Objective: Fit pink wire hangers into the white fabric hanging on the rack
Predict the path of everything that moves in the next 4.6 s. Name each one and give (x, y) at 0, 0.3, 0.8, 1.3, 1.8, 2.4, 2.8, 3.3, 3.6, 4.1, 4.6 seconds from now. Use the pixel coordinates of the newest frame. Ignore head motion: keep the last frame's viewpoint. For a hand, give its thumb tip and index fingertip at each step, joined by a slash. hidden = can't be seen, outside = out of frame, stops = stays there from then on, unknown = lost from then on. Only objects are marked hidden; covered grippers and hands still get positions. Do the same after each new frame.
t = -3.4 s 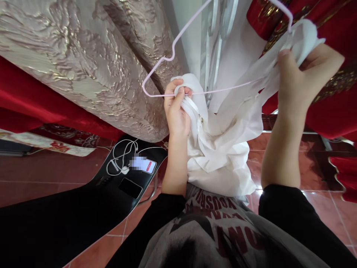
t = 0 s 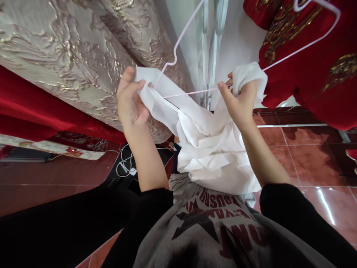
white dress with sheer straps: (215, 146) (215, 146) (214, 146) (214, 146) (214, 146) (214, 145) (212, 145) (214, 143) (218, 139) stops
left hand: (145, 85)/(132, 72) (141, 86)/(130, 76) (150, 71)/(136, 40) (166, 35)/(164, 14) (156, 75)/(168, 57) (167, 69)/(162, 62) (151, 83)/(156, 83) (131, 81)/(146, 91) (120, 72)/(134, 83) (128, 68)/(142, 84) (128, 68)/(147, 85)
right hand: (222, 83)/(225, 89) (223, 83)/(226, 88) (221, 84)/(223, 87) (223, 84)/(223, 86) (221, 85)/(223, 88) (221, 85)/(222, 86) (220, 86)/(221, 85) (278, 71)/(275, 70) (312, 38)/(301, 38) outside/(311, 33) (223, 71)/(220, 74)

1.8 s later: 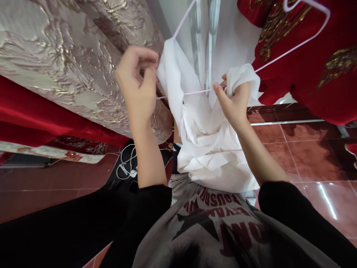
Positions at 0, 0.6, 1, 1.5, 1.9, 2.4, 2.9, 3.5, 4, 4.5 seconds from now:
pink wire hanger: (211, 90) (211, 91) (209, 90) (214, 85) (209, 88) (216, 88) (217, 85) (215, 87) stops
white dress with sheer straps: (212, 146) (212, 145) (211, 145) (212, 142) (217, 139) (214, 140) (215, 141) (217, 143) (215, 146) (215, 145)
left hand: (152, 77)/(163, 59) (163, 70)/(157, 64) (147, 84)/(153, 85) (127, 84)/(143, 93) (117, 75)/(130, 85) (124, 71)/(139, 86) (124, 71)/(144, 87) (187, 102)/(183, 116) (173, 103)/(171, 115) (138, 55)/(142, 52)
right hand: (217, 84)/(220, 88) (217, 85)/(219, 86) (216, 86)/(218, 85) (273, 69)/(271, 68) (306, 35)/(295, 35) outside/(303, 31) (218, 71)/(216, 74) (206, 91)/(202, 92) stops

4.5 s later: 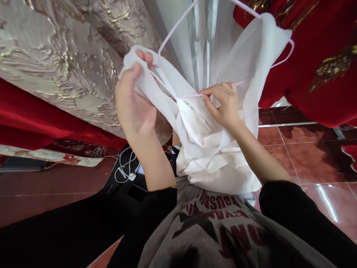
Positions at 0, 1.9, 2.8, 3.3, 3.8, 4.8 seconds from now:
pink wire hanger: (211, 92) (214, 89) (210, 93) (213, 95) (213, 81) (215, 84)
left hand: (138, 63)/(142, 60) (161, 94)/(169, 98) (138, 77)/(155, 76) (171, 41)/(158, 79) (170, 67)/(168, 68) (154, 71)/(158, 58)
right hand: (205, 96)/(199, 96) (348, 28)/(324, 18) (218, 86)/(223, 82) (221, 89)/(223, 86) (255, 73)/(247, 70) (279, 19)/(290, 42)

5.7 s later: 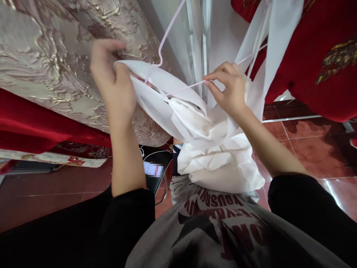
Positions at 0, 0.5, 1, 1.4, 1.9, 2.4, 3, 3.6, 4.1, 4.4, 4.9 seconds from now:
pink wire hanger: (205, 81) (197, 85) (200, 86) (202, 87) (205, 85) (208, 83) (207, 86) (203, 91) (195, 93) (200, 93) (213, 79)
white dress with sheer straps: (213, 144) (216, 146) (212, 142) (213, 142) (214, 139) (214, 142) (211, 148) (211, 148) (201, 146) (202, 147) (209, 147)
right hand: (204, 82)/(203, 80) (201, 91)/(194, 84) unknown

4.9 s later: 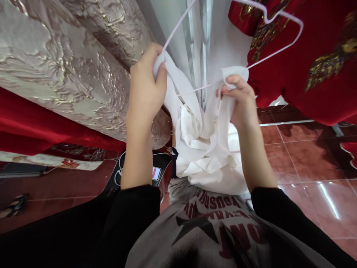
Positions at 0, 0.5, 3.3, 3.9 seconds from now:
pink wire hanger: (212, 85) (208, 86) (212, 83) (202, 88)
white dress with sheer straps: (208, 149) (213, 142) stops
left hand: (164, 71)/(167, 61) (156, 68)/(160, 52) (160, 78)/(162, 64) (126, 85)/(116, 78)
right hand: (226, 89)/(228, 83) (308, 38)/(312, 23) (219, 82)/(212, 84) (203, 100)/(193, 91)

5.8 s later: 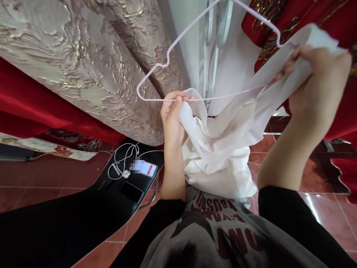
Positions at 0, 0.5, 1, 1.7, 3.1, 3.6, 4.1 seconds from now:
pink wire hanger: (219, 97) (219, 96) (223, 96) (214, 98) hidden (220, 90) (220, 89)
left hand: (181, 93)/(184, 97) (180, 94)/(183, 97) (185, 95)/(187, 97) (149, 104)/(129, 84) unknown
right hand: (306, 52)/(301, 57) (275, 97)/(282, 101) (262, 89)/(274, 92) (232, 94)/(240, 95) (303, 40)/(331, 20) unknown

